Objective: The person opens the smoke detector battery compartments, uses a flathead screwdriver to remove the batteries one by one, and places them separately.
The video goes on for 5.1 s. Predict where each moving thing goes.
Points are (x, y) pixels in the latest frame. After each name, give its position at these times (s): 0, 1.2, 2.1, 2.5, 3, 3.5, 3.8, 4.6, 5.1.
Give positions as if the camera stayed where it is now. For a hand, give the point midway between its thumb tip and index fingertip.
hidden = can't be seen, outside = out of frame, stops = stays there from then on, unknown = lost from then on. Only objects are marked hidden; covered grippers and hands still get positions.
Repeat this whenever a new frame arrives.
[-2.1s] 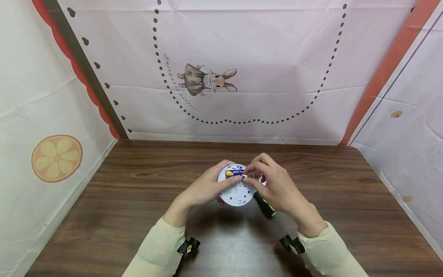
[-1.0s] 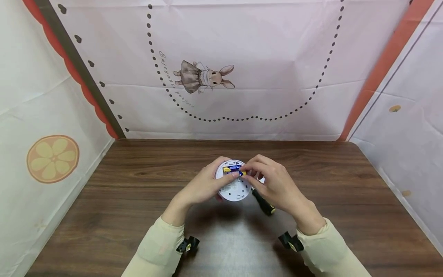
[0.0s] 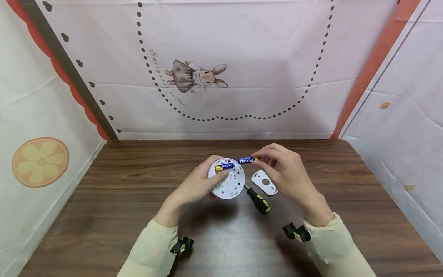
blue and yellow battery: (247, 160) (270, 147) (274, 167) (271, 173) stops
right hand: (252, 161) (274, 148) (275, 167) (273, 173) (273, 177) (274, 175) (271, 170) (253, 189) (250, 201)

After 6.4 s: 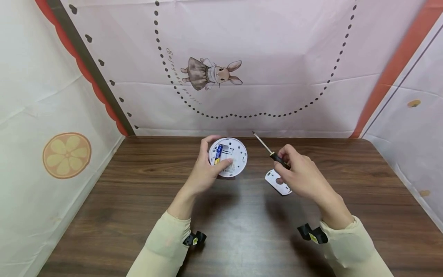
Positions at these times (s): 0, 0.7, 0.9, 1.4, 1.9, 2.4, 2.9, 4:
round white smoke detector: (228, 158) (225, 152) (226, 153) (228, 154) (226, 151) (220, 148) (214, 145) (212, 148)
blue and yellow battery: (219, 154) (217, 152) (218, 153) (220, 153) (217, 150) (211, 149) (205, 148) (204, 152)
black and yellow screwdriver: (275, 157) (263, 167) (257, 170) (255, 174) (252, 174) (246, 174) (240, 176) (236, 176)
left hand: (224, 149) (217, 140) (218, 141) (221, 142) (218, 140) (210, 137) (200, 135) (197, 140)
right hand: (275, 162) (256, 172) (252, 174) (248, 176) (245, 177) (240, 177) (235, 177) (230, 177)

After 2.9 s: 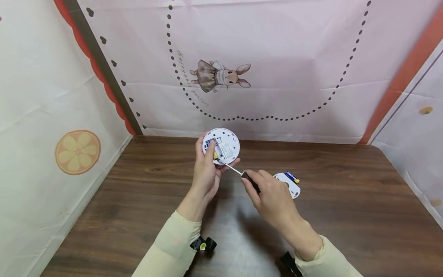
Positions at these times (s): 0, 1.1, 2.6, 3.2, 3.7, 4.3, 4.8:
blue and yellow battery: (213, 149) (211, 153) (209, 154) (210, 155) (212, 155) (214, 157) (219, 157)
black and yellow screwdriver: (246, 178) (241, 178) (244, 176) (272, 159) (276, 174) (270, 186) (270, 198)
right hand: (241, 178) (237, 178) (239, 175) (268, 161) (270, 176) (265, 189) (265, 199)

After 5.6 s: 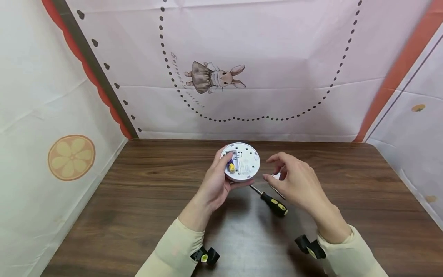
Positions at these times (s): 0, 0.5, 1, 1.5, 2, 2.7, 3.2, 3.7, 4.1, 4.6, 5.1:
round white smoke detector: (240, 162) (250, 169) (253, 171) (251, 171) (251, 170) (246, 167) stops
blue and yellow battery: (230, 165) (244, 173) (248, 176) (250, 173) (253, 168) (266, 156) (272, 154) (277, 153) (282, 155) (286, 159) (291, 164)
left hand: (229, 149) (244, 155) (249, 158) (246, 156) (244, 155) (238, 152) stops
right hand: (264, 171) (247, 180) (246, 182) (249, 177) (254, 171) (269, 160) (275, 156) (279, 155) (284, 158) (288, 162) (292, 167)

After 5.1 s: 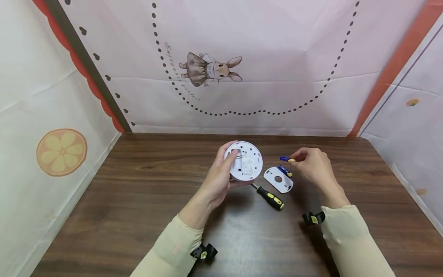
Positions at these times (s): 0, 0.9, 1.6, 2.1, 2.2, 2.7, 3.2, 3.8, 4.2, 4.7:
blue and yellow battery: (287, 159) (288, 168) stops
right hand: (288, 162) (290, 171) (290, 167) (288, 165) (286, 165) (283, 166) (279, 167) (266, 158) (256, 158) (255, 160)

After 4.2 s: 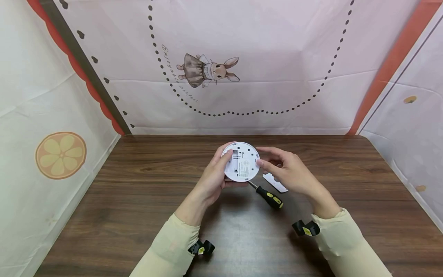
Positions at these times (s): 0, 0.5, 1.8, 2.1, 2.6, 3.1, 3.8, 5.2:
white mounting plate with center hole: (276, 182) (276, 182) (273, 176) (272, 176) (271, 169) (273, 159) (273, 150) (275, 141)
left hand: (232, 147) (233, 149) (230, 149) (230, 149) (229, 149) (224, 143) (223, 144) (229, 145)
right hand: (254, 158) (253, 160) (272, 186) (271, 186) (272, 175) (277, 158) (278, 141) (278, 138)

